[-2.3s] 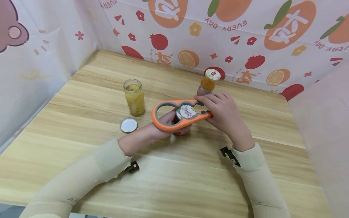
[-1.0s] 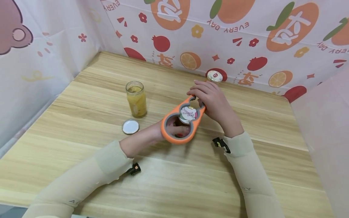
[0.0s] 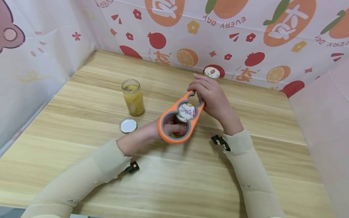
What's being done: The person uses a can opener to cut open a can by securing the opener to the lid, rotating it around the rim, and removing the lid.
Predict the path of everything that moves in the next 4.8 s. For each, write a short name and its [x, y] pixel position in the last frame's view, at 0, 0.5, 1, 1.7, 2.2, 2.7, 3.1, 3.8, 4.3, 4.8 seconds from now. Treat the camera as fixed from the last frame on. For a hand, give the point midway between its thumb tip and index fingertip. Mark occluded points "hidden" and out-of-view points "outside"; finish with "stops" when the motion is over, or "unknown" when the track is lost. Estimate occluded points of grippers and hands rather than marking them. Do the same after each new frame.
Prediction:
orange and gray jar opener: [182, 119] [183, 116] [189, 112] [190, 112] [190, 112] [191, 112] [191, 112] [192, 112] [191, 113] [188, 115]
jar of dark fruit with pink label: [182, 125] [180, 123] [181, 121] [178, 114] [176, 110] [177, 109] stops
white lid with purple lettering: [187, 111] [188, 109] [196, 105] [197, 105] [197, 106] [197, 105] [197, 106] [198, 106] [198, 107] [196, 108]
left hand: [183, 114] [184, 114] [187, 108] [177, 112] [175, 107] [173, 106] [172, 107] [169, 101] [168, 93] [170, 94]
right hand: [187, 90] [189, 92] [193, 91] [194, 90] [195, 90] [195, 90] [195, 91] [196, 91] [196, 90] [193, 90]

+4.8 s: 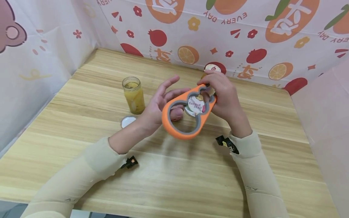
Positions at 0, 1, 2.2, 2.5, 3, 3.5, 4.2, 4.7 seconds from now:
orange and gray jar opener: [188, 113] [183, 120] [185, 125] [186, 125] [186, 125] [186, 123] [195, 119] [196, 117]
white lid with purple lettering: [196, 105] [191, 112] [191, 116] [192, 117] [193, 117] [192, 116] [190, 125] [191, 129]
left hand: [170, 91] [176, 100] [179, 107] [179, 109] [179, 110] [179, 111] [185, 125] [185, 129]
right hand: [193, 87] [184, 91] [187, 90] [190, 89] [188, 87] [191, 84] [200, 82] [200, 84]

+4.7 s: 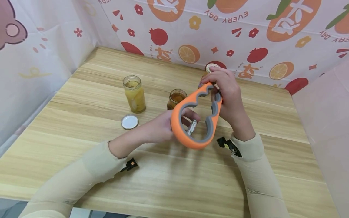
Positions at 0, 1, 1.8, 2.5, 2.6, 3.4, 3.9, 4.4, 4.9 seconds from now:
white lid with purple lettering: [192, 128] [176, 131] [177, 128] [174, 129] [174, 130] [172, 130] [172, 130] [172, 132] [173, 134]
left hand: [186, 128] [179, 136] [176, 129] [171, 132] [170, 132] [165, 132] [165, 130] [165, 135] [174, 138]

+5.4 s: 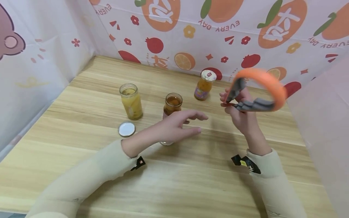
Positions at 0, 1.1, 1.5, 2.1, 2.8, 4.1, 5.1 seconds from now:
orange and gray jar opener: [255, 92] [266, 86] [253, 86] [258, 88] [254, 86] stops
jar of orange fruit with purple label: [204, 87] [204, 86] [204, 86] [204, 87] [211, 93] [220, 109] [219, 117]
white lid with red logo: [209, 75] [208, 76] [208, 75] [209, 75] [217, 83] [226, 102] [226, 112]
left hand: [196, 123] [194, 82] [198, 78] [199, 80] [207, 87] [217, 107] [216, 116]
right hand: [217, 97] [223, 106] [221, 105] [224, 106] [223, 106] [224, 106] [226, 107]

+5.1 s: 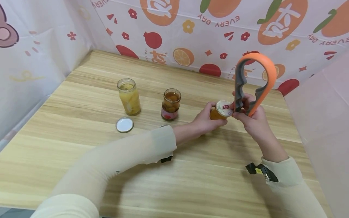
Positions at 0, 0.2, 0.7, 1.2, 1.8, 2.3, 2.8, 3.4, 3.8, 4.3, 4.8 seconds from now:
orange and gray jar opener: [254, 84] [253, 84] [245, 86] [231, 94] [214, 111] [211, 116] [210, 119] [209, 120] [208, 121] stops
jar of orange fruit with purple label: [218, 114] [216, 116] [214, 122] [211, 126] [207, 127] stops
white lid with red logo: [225, 108] [224, 110] [221, 115] [218, 119] [214, 120] stops
left hand: [215, 113] [214, 115] [211, 120] [208, 124] [204, 125] [205, 125] [210, 123] [209, 124] [207, 124] [211, 123] [211, 115]
right hand: [225, 104] [225, 104] [223, 106] [220, 108] [218, 110] [220, 111] [219, 112] [217, 114] [217, 115] [215, 119] [212, 115]

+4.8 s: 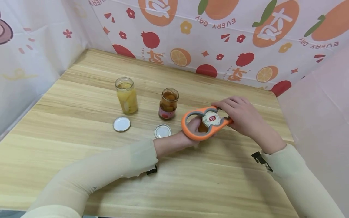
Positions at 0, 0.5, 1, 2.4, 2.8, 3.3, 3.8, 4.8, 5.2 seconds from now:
orange and gray jar opener: [206, 122] [209, 124] [210, 124] [219, 123] [219, 124] [218, 124] [216, 126] [211, 132] [211, 134]
jar of orange fruit with purple label: [204, 126] [206, 126] [206, 126] [208, 111] [209, 107] stops
white lid with red logo: [212, 119] [212, 119] [212, 119] [222, 118] [223, 119] [223, 120] [222, 121] [216, 127] [216, 127]
left hand: [208, 115] [208, 123] [209, 122] [205, 112] [205, 108] [203, 105] [199, 111] [207, 117] [207, 118]
right hand: [209, 115] [204, 106] [204, 104] [218, 104] [219, 105] [219, 107] [217, 110] [208, 115] [208, 116]

